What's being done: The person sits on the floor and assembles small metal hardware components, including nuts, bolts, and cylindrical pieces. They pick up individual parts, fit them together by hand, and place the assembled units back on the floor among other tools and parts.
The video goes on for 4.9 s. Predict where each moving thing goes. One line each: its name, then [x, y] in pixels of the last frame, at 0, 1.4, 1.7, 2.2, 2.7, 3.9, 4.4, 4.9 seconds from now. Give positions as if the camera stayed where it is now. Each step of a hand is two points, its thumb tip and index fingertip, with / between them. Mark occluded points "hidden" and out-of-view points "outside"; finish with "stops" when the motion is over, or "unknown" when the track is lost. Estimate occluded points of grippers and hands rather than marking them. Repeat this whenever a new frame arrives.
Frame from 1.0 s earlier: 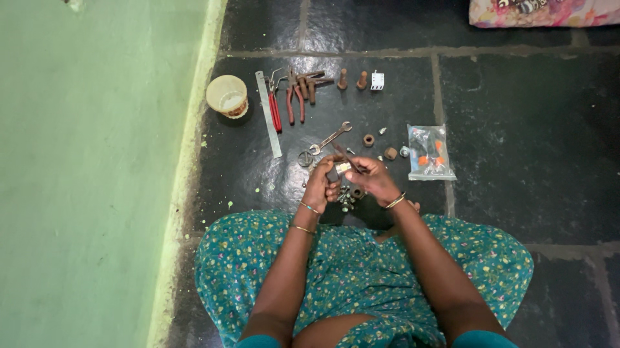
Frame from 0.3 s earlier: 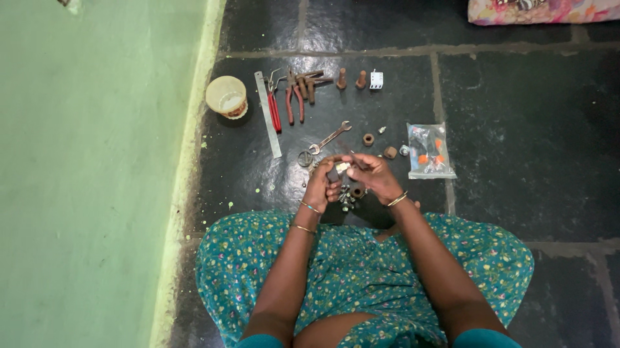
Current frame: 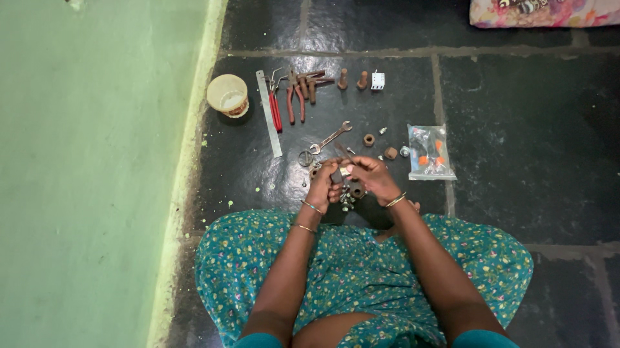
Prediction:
cylindrical metal fitting with dark nut: [340, 174] [342, 175] [343, 175] [345, 171] [348, 170] [337, 147] [358, 163] [370, 157]
thin rusty metal rod: [344, 154] [348, 156] [348, 154] [349, 154] [356, 151] [359, 168] stops
left hand: [334, 165]/[344, 162] [332, 165]/[348, 167] [334, 165]/[348, 164] [334, 166]/[347, 169] [335, 168]/[350, 170] [346, 158]/[341, 147] [351, 169]/[354, 155] [350, 160]/[348, 145]
right hand: [350, 170]/[345, 164] [348, 179]/[345, 167] [348, 171]/[345, 165] [348, 173]/[343, 161] [354, 169]/[349, 154] [366, 179]/[367, 175] [355, 177]/[354, 166] [363, 164]/[365, 163]

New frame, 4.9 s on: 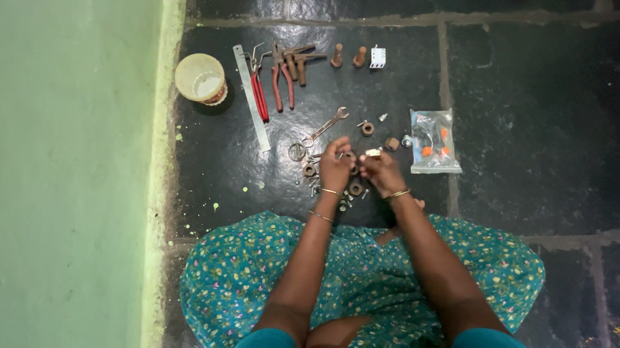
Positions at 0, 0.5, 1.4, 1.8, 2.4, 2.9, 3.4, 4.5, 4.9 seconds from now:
cylindrical metal fitting with dark nut: [372, 155] [434, 136] [335, 82] [319, 85] stops
silver open-ended wrench: [325, 127] [325, 127] [325, 127] [325, 127] [334, 141] [366, 173] [340, 187] [367, 163] [351, 178]
left hand: [349, 156]/[346, 138] [323, 142]/[316, 133] [329, 137]/[324, 128] [327, 135]/[321, 127] [318, 143]/[312, 133] [333, 150]/[333, 147] [330, 154]/[333, 156] [342, 181]/[339, 177] [337, 179]/[340, 167]
right hand: [363, 159]/[365, 157] [429, 130]/[430, 132] [329, 94]/[340, 85] [336, 95]/[335, 72] [345, 141]/[346, 139] [393, 173]/[391, 176] [348, 196]/[343, 204] [370, 175]/[371, 180] [354, 195]/[357, 190]

